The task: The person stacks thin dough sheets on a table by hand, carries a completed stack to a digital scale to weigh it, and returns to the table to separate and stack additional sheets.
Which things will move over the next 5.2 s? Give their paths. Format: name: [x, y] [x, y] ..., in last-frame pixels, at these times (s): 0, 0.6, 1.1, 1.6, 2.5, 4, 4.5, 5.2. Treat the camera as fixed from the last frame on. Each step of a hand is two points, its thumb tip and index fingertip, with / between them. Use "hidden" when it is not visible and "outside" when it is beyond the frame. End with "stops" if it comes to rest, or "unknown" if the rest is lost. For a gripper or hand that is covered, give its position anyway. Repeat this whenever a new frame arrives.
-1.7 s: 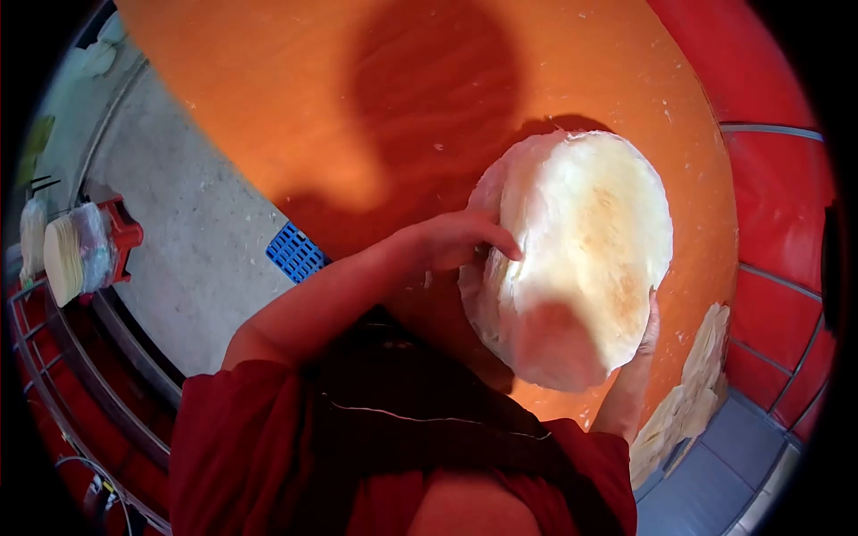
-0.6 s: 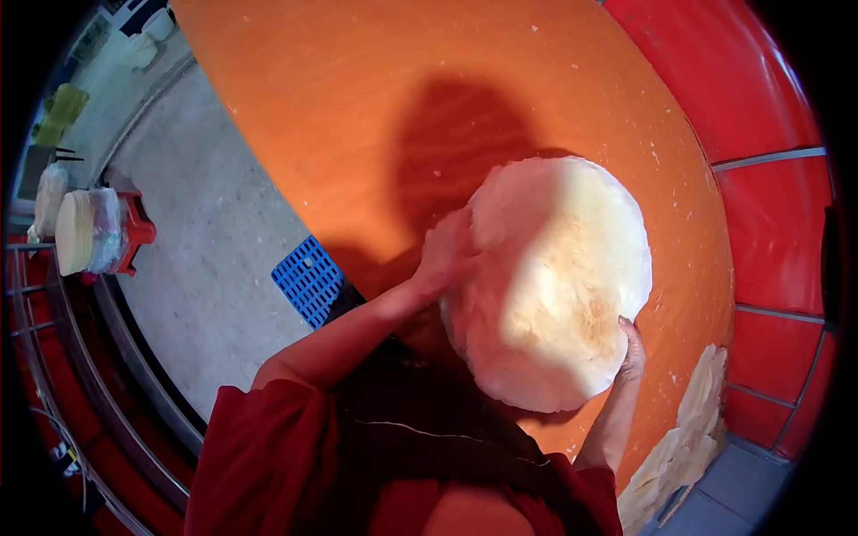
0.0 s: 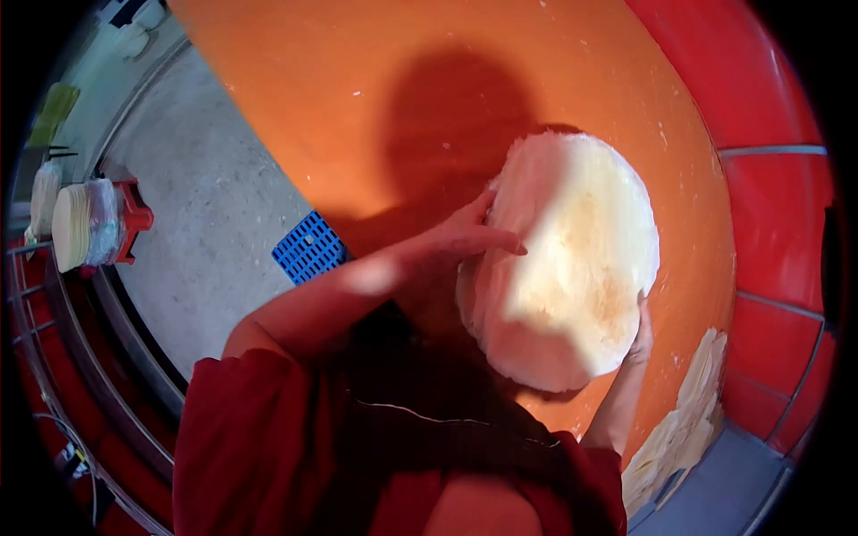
thick stack of round dough sheets: [563, 261] [576, 254] [572, 257] [575, 258] [581, 254] [585, 291] [587, 291] [569, 304]
left hand: [531, 246]/[536, 191] [555, 232]/[549, 215] [513, 278]/[495, 210] [509, 248]/[498, 203] [555, 177]/[545, 183] [576, 205]/[572, 173] [601, 206]/[592, 210] [574, 219]/[574, 203]
right hand: [644, 297]/[628, 286] [588, 406]/[571, 349] [575, 369]/[584, 352] [591, 368]/[569, 349] [592, 367]/[587, 348] [615, 385]/[608, 369] [586, 391]/[583, 377] [576, 404]/[576, 392]

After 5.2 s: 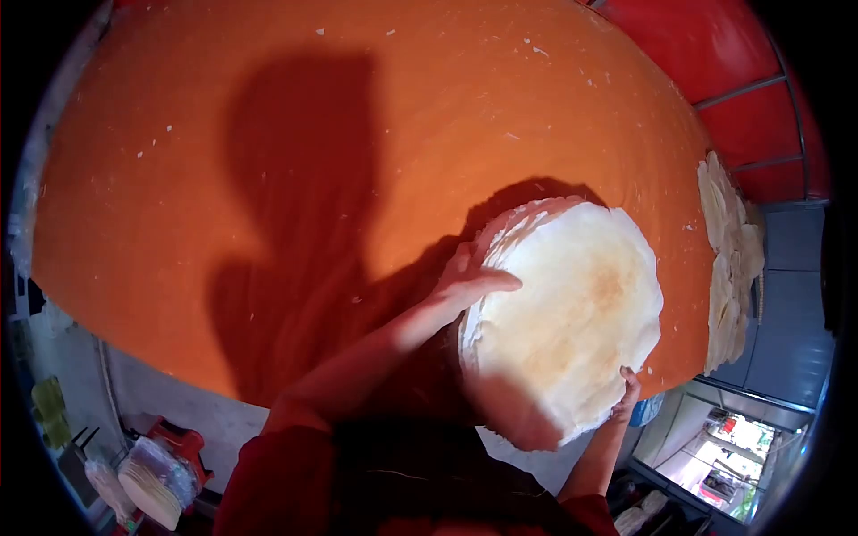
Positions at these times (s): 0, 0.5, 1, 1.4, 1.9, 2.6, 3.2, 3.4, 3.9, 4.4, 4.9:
thick stack of round dough sheets: [563, 322] [559, 328] [297, 339] [94, 347] [56, 398] hidden hidden [106, 500] stops
left hand: [516, 281]/[506, 248] [496, 323]/[511, 248] [223, 390]/[206, 326] [81, 381]/[75, 357] [64, 428]/[63, 425] [99, 505]/[105, 507] [108, 513]/[111, 510] [113, 503]/[115, 500] [110, 499]/[114, 498] [125, 518]/[129, 518] [118, 517]/[125, 519]
right hand: [624, 375]/[619, 360] [569, 335]/[557, 326] [277, 295]/[287, 285] [93, 325]/[106, 311] [45, 343]/[49, 346] unknown

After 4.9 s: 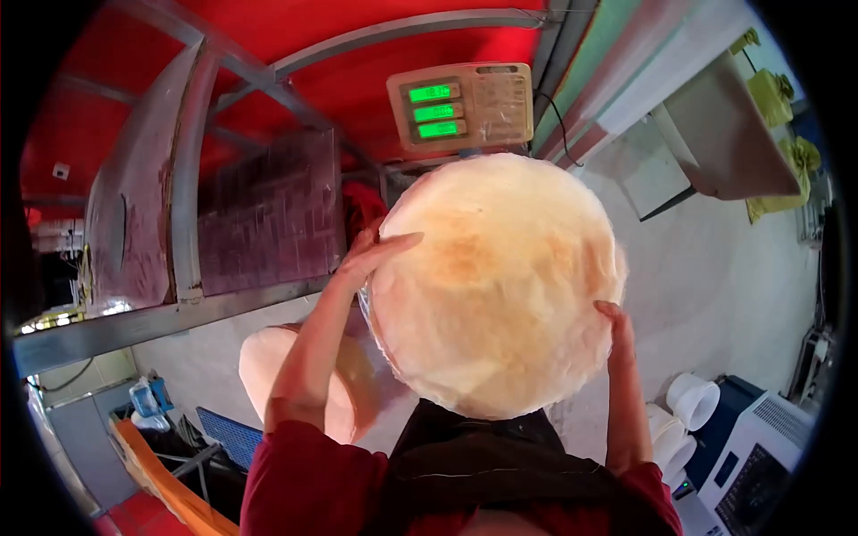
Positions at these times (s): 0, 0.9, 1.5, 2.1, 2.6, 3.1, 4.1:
thick stack of round dough sheets: [493, 284] [460, 291] [474, 285] [481, 282] [480, 281] [480, 281] hidden
left hand: [418, 241]/[409, 221] [341, 279]/[323, 254] [385, 326]/[369, 301] [378, 334]/[368, 313] [400, 476]/[395, 473] [402, 487]/[387, 472] [304, 535]/[306, 534]
right hand: [603, 306]/[593, 301] [650, 269]/[634, 263] [602, 245]/[586, 224] [615, 251]/[585, 259] [645, 305]/[644, 307] [654, 303]/[649, 292] [223, 462]/[218, 453]

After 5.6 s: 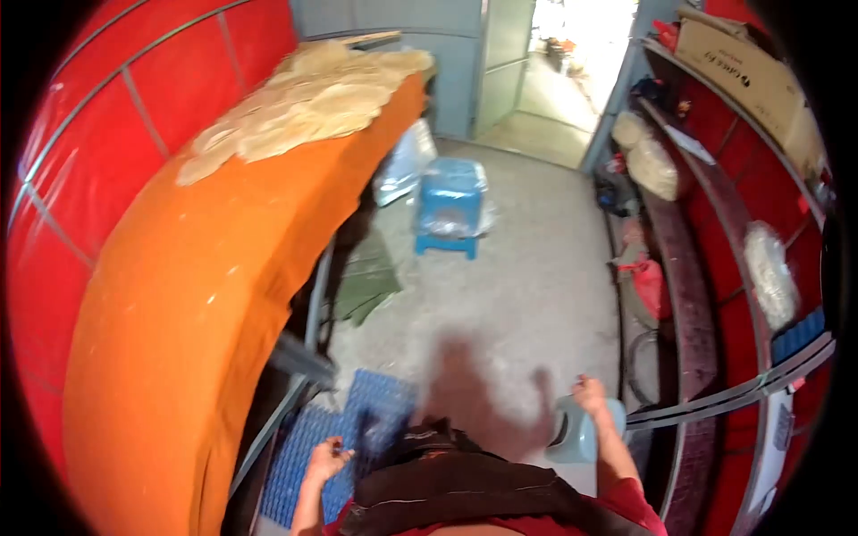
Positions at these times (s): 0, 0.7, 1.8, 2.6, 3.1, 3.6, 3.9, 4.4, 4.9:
thin round dough sheet: hidden hidden [263, 154] [255, 141] [217, 179] [178, 193] stops
thin round dough sheet: hidden hidden hidden hidden hidden [252, 150] [249, 134] [235, 131] [216, 188]
thin round dough sheet: hidden hidden [316, 68] [244, 73] [260, 140] [251, 150] [248, 138] [243, 130] [179, 129]
left hand: [353, 453]/[339, 440] [356, 192]/[349, 187] [245, 175]/[244, 179] [250, 151]/[253, 158] [194, 188]/[183, 194] [257, 169]/[257, 174] [262, 155]/[249, 159] [227, 166]/[222, 166] [193, 249]/[187, 265]
right hand: [576, 388]/[579, 381] [502, 189]/[507, 186] [315, 59]/[320, 58] [245, 79]/[245, 80] [285, 139]/[268, 133] [299, 139]/[286, 140] [279, 141]/[256, 139] [246, 101]/[247, 102] [194, 126]/[190, 129]

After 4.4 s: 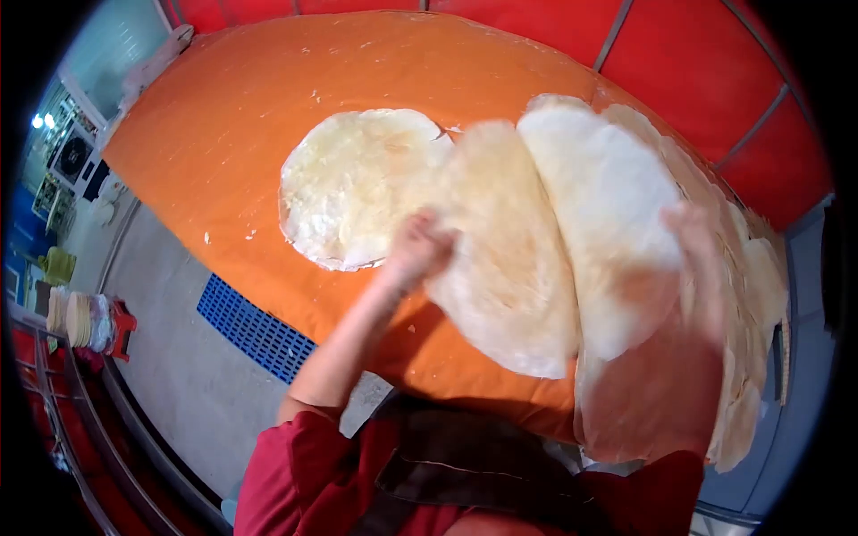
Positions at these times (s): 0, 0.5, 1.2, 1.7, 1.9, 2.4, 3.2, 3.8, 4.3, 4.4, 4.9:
thin round dough sheet: [501, 252] [421, 214] [434, 237] [434, 237] [434, 237] [434, 237] hidden hidden hidden hidden hidden
thin round dough sheet: [603, 221] [500, 64] [492, 138] [492, 138] [492, 138] [492, 138] hidden hidden hidden hidden hidden
thin round dough sheet: hidden hidden [578, 143] [576, 186] [543, 202] [382, 198] [356, 201] [448, 245] stops
thin round dough sheet: hidden hidden hidden [608, 168] [593, 174] [588, 97] [433, 149] [555, 123] [574, 221] stops
thin round dough sheet: [637, 389] [637, 389] [637, 389] [637, 389] [637, 389] [637, 389] [637, 389] [637, 389] [637, 389] [641, 371] [674, 259]
left hand: [456, 231]/[457, 219] [310, 204]/[293, 200] [515, 204]/[500, 194] [558, 196]/[555, 181] [554, 197]/[552, 189] [287, 215]/[257, 210] [309, 188]/[324, 171] [586, 155]/[577, 127] [526, 278]/[532, 242] [532, 302]/[541, 276] [586, 279]/[590, 278]
right hand: [664, 217]/[661, 219] [511, 106]/[508, 95] [591, 185]/[584, 183] [564, 227]/[576, 193] [578, 212]/[581, 210] [573, 57]/[560, 44] [378, 182]/[398, 160] [518, 207]/[514, 208] [588, 399]/[600, 379] [606, 395]/[615, 375] [766, 301]/[759, 284]

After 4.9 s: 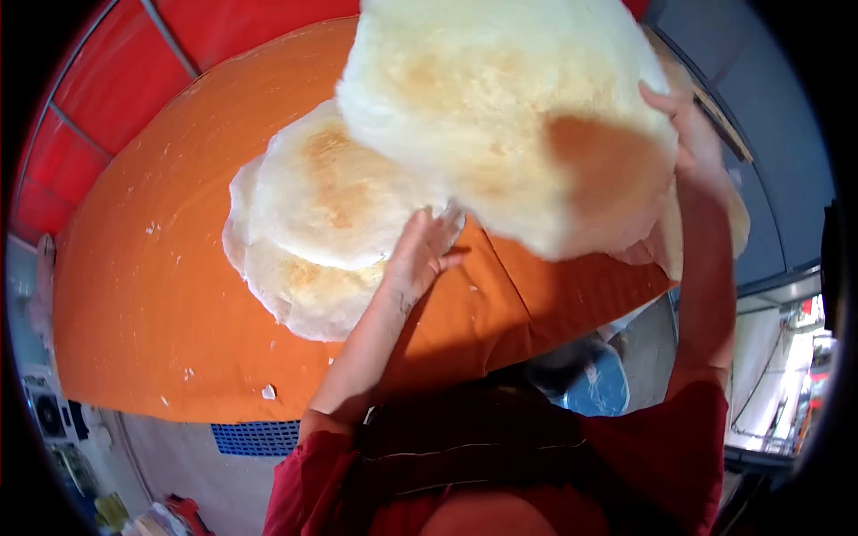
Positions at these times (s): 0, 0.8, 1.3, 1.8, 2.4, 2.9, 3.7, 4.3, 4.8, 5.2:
thin round dough sheet: [509, 121] [454, 236] [409, 230] [455, 240] [455, 240] [455, 240] [455, 240] hidden hidden hidden
thin round dough sheet: hidden [470, 187] [577, 71] [331, 204] [361, 194] stops
thin round dough sheet: hidden [602, 192] [602, 192] [602, 192] [620, 190] [593, 227] outside [374, 170] stops
thin round dough sheet: hidden hidden hidden hidden hidden [658, 179] [486, 134] [503, 239] stops
thin round dough sheet: hidden hidden hidden [678, 215] [678, 215] hidden hidden [665, 210] [640, 235] [621, 259]
left hand: [420, 214]/[436, 204] [405, 244]/[403, 239] [301, 253]/[298, 256] [341, 278]/[309, 252] [426, 277]/[415, 255] [567, 234]/[558, 235] [260, 10]/[253, 10] [363, 280]/[360, 241] [519, 272]/[501, 250] [555, 263]/[553, 248]
right hand: [639, 85]/[617, 75] [441, 226]/[439, 229] outside [467, 190]/[470, 174] [636, 241]/[635, 234] [667, 186]/[664, 193] [598, 97]/[581, 93] [638, 239]/[634, 226] [606, 235]/[608, 233] [558, 283]/[565, 246]

